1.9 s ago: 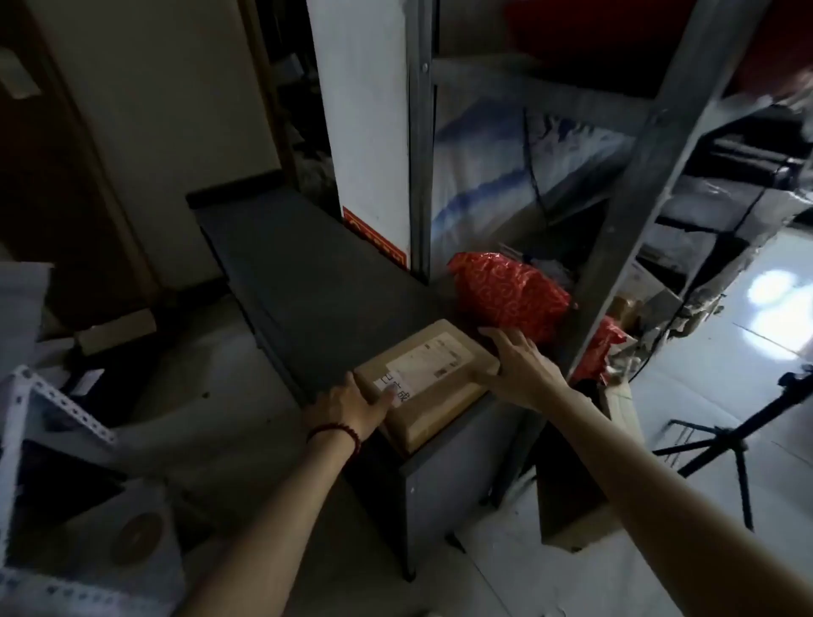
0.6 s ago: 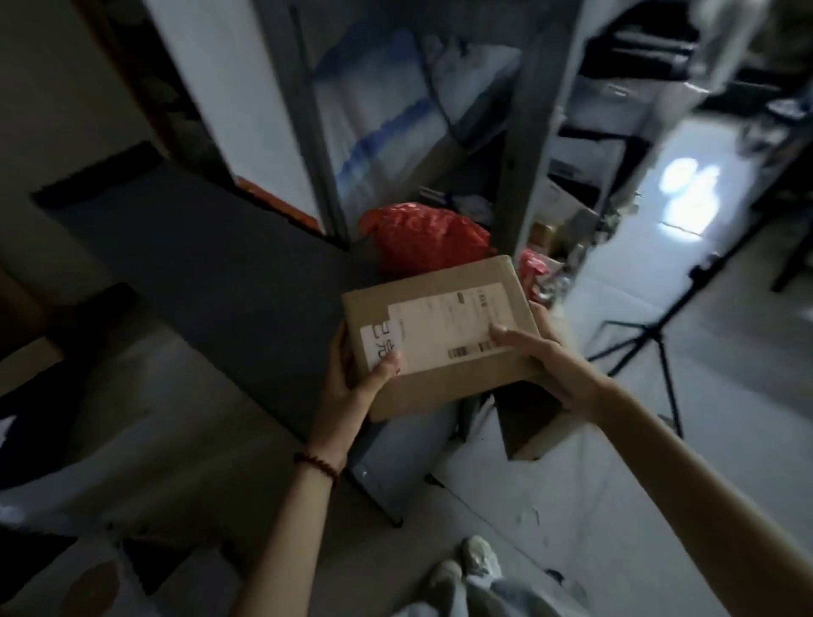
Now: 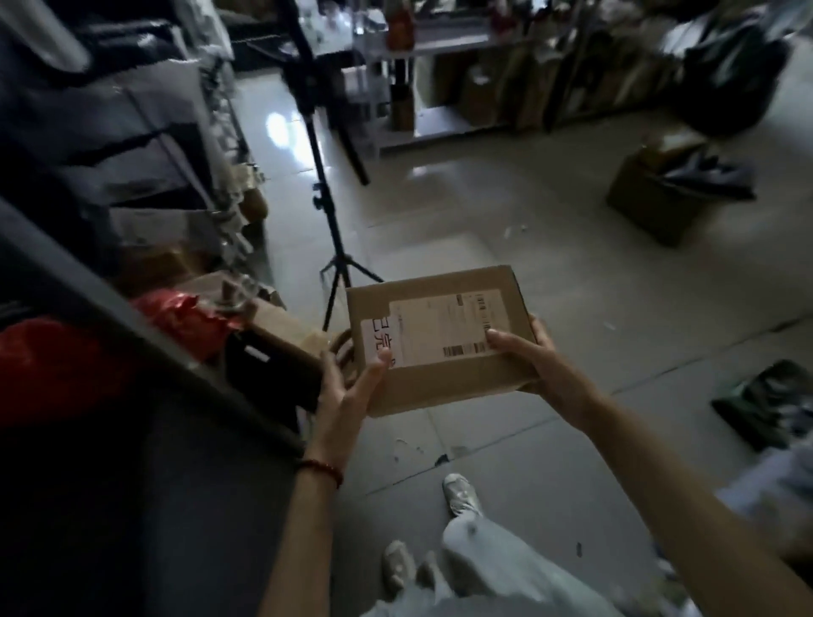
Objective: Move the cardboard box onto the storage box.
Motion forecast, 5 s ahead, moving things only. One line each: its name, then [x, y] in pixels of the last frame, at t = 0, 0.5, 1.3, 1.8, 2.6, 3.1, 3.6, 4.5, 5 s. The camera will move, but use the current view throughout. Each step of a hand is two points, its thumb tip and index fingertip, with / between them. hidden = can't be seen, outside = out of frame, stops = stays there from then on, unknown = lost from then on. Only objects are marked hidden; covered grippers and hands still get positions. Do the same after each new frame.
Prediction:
cardboard box with white labels: [441, 337] [531, 231] [494, 106] [473, 51] outside outside outside outside outside
left hand: [394, 352]/[355, 328] [519, 228]/[464, 211] [480, 100]/[448, 100] [471, 39]/[439, 51] outside outside outside outside outside
right hand: [490, 339]/[498, 314] [574, 227]/[571, 226] [522, 89]/[526, 99] [496, 30]/[496, 39] outside outside outside outside outside

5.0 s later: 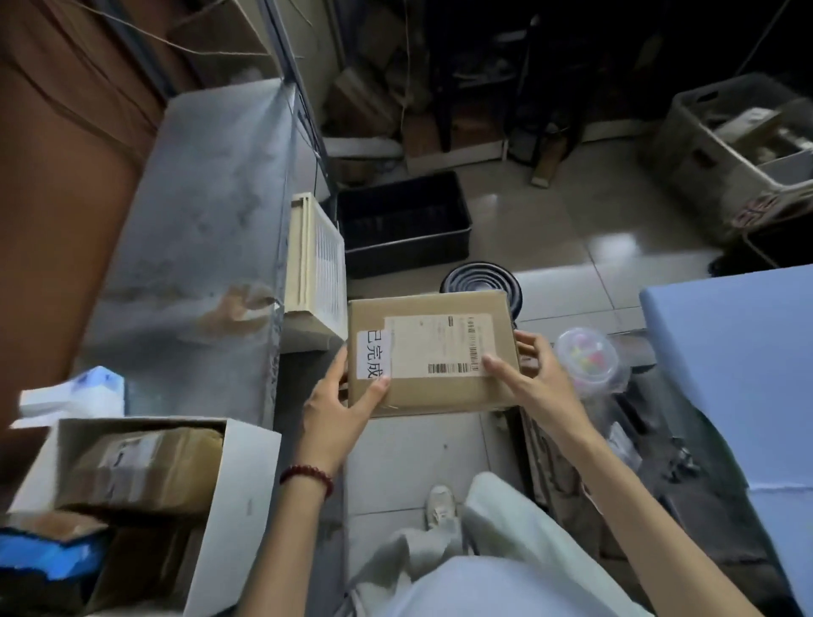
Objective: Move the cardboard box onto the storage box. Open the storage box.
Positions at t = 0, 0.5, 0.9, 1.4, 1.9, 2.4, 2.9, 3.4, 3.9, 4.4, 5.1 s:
cardboard box with white labels: [432, 352] [386, 207] [316, 176] [247, 174] [236, 177] [235, 204] [238, 210] stops
left hand: [384, 376]/[352, 337] [362, 214]/[321, 205] [296, 177]/[260, 177] [240, 163]/[200, 175] [248, 150]/[220, 161] [251, 190]/[226, 199] [276, 200]/[249, 211] [344, 240]/[337, 256] [346, 227]/[338, 241] [361, 249]/[354, 261] [367, 317]/[361, 333]
right hand: [483, 356]/[504, 332] [419, 170]/[433, 155] [347, 123]/[347, 120] [268, 113]/[268, 115] [250, 126]/[234, 117] [243, 154]/[230, 150] [274, 158]/[254, 152] [344, 189]/[340, 189] [340, 183]/[335, 182] [355, 201]/[346, 200] [364, 272]/[358, 266]

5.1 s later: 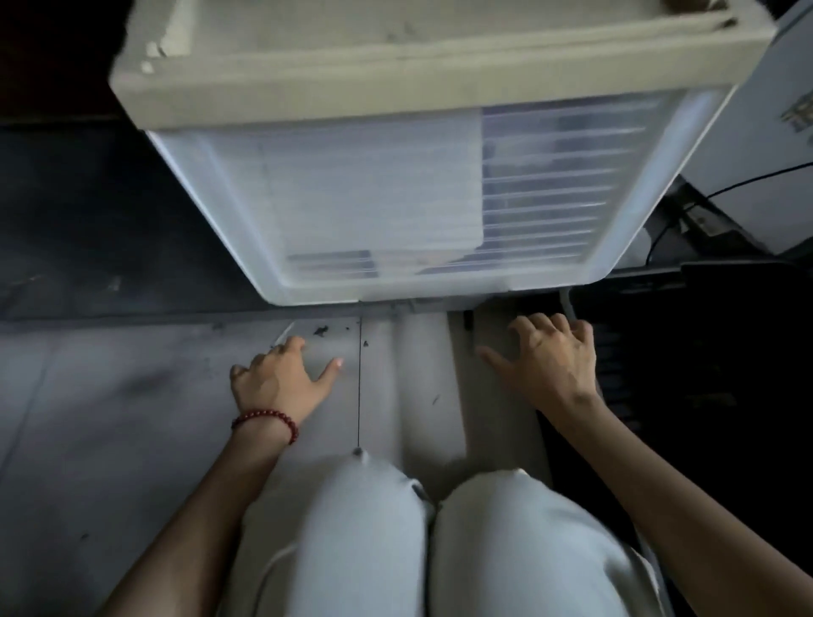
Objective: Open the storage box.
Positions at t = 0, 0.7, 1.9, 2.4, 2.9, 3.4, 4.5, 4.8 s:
translucent storage box door: [438, 204] [435, 209] [436, 231] [443, 265] [459, 295] [449, 249] [437, 135] [435, 128]
left hand: [336, 357]/[303, 343] [319, 303]/[254, 264] [335, 316]/[233, 288] [319, 386]/[187, 317] [271, 435]/[108, 328] [262, 355]/[131, 280] [282, 183]/[155, 160] [336, 340]/[272, 312]
right hand: [481, 347]/[513, 331] [524, 285]/[629, 239] [557, 301]/[636, 290] [606, 367]/[715, 311] [669, 410]/outside [655, 349]/[800, 253] [598, 143]/[720, 118] [519, 307]/[581, 278]

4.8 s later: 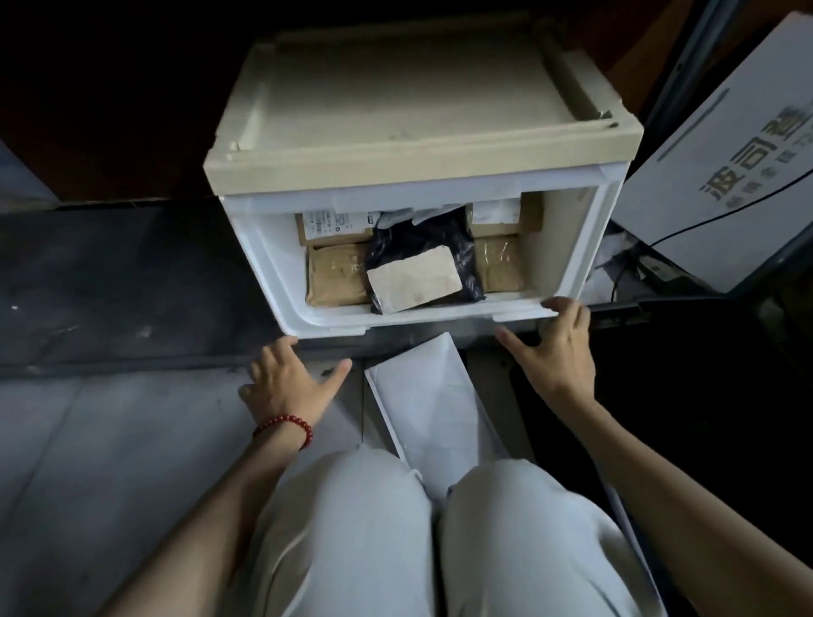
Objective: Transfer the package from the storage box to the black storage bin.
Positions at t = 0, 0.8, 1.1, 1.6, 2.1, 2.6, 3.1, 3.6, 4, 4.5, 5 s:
white bubble mailer: [433, 410] [433, 410] [424, 397] [420, 412] [404, 383] [357, 351] [320, 367] [225, 387] [246, 405] [343, 347] [670, 292]
left hand: [346, 360]/[292, 338] [394, 427]/[356, 396] [414, 430]/[381, 416] [392, 439]/[376, 430] [366, 370]/[345, 339] [309, 332]/[262, 314] [268, 331]/[259, 315] [112, 355]/[127, 333] [166, 361]/[171, 359] [276, 303]/[249, 295] [597, 260]/[559, 241]
right hand: [498, 327]/[546, 303] [451, 431]/[487, 390] [453, 432]/[476, 402] [456, 450]/[477, 413] [460, 394]/[490, 345] [422, 318]/[453, 297] [452, 329]/[402, 296] [375, 337]/[348, 319] [350, 320]/[361, 347] [413, 286]/[429, 267] [748, 261]/[759, 250]

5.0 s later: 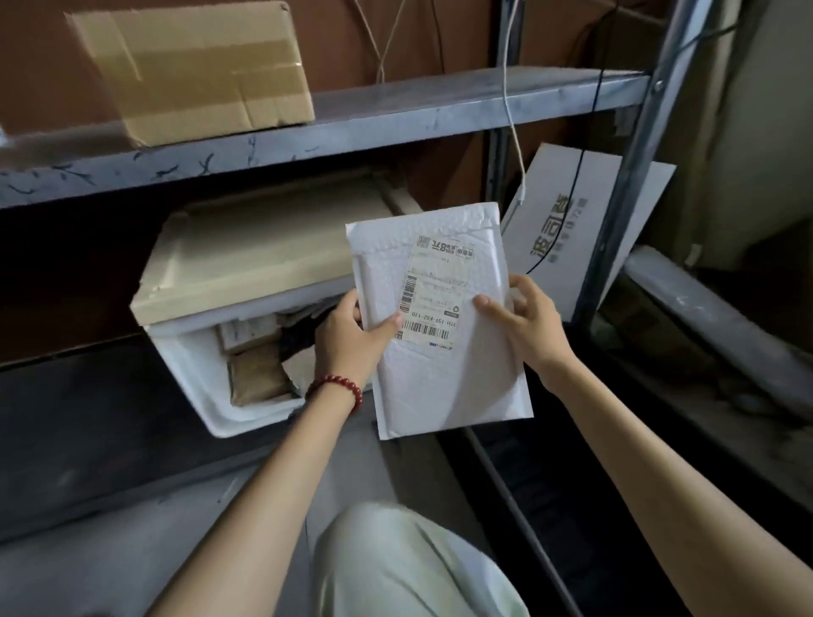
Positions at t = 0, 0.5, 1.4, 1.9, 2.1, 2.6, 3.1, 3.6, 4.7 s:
white bubble mailer: [440, 321] [571, 392] [537, 419] [534, 420] [542, 418] stops
black plastic-wrapped package: [305, 350] [305, 350] [305, 350] [305, 350] [305, 350] [305, 350] [305, 350] [323, 347] [325, 357]
left hand: [401, 312]/[382, 306] [534, 384]/[499, 349] [510, 391]/[504, 377] [511, 392]/[504, 378] [494, 393]/[488, 376] [392, 359]/[383, 346] [289, 395]/[267, 384] [316, 361]/[275, 352] [313, 356]/[291, 352]
right hand: [477, 295]/[488, 288] [613, 379]/[627, 382] [550, 426]/[569, 428] [544, 420]/[581, 428] [529, 433]/[552, 417] [449, 374]/[470, 354] [336, 362]/[376, 334] [334, 359]/[375, 331] [331, 351]/[348, 347]

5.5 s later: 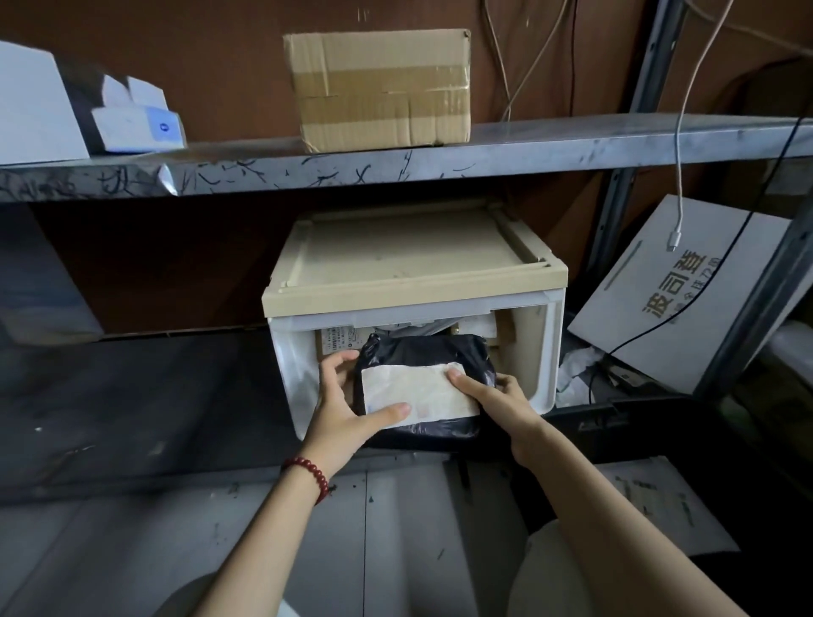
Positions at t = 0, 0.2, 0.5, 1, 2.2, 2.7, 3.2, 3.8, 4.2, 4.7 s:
black plastic-wrapped package: [423, 388] [411, 400] [408, 397] [401, 411] [642, 462] [671, 517] [586, 503] [605, 486] hidden hidden
left hand: [405, 409]/[361, 357] [401, 399]/[371, 369] [402, 440]/[373, 378] [371, 377]/[365, 379] [639, 426]/[586, 379] [665, 468]/[651, 426] [615, 445]/[603, 421] [564, 409]/[546, 387] [426, 397]/[408, 378] [395, 376]/[375, 359]
right hand: [447, 367]/[475, 373] [441, 374]/[464, 373] [449, 361]/[443, 374] [432, 374]/[432, 375] [664, 434]/[696, 435] [716, 518]/[764, 585] [595, 513]/[626, 521] [594, 486]/[626, 471] [480, 409]/[501, 383] [426, 391]/[455, 363]

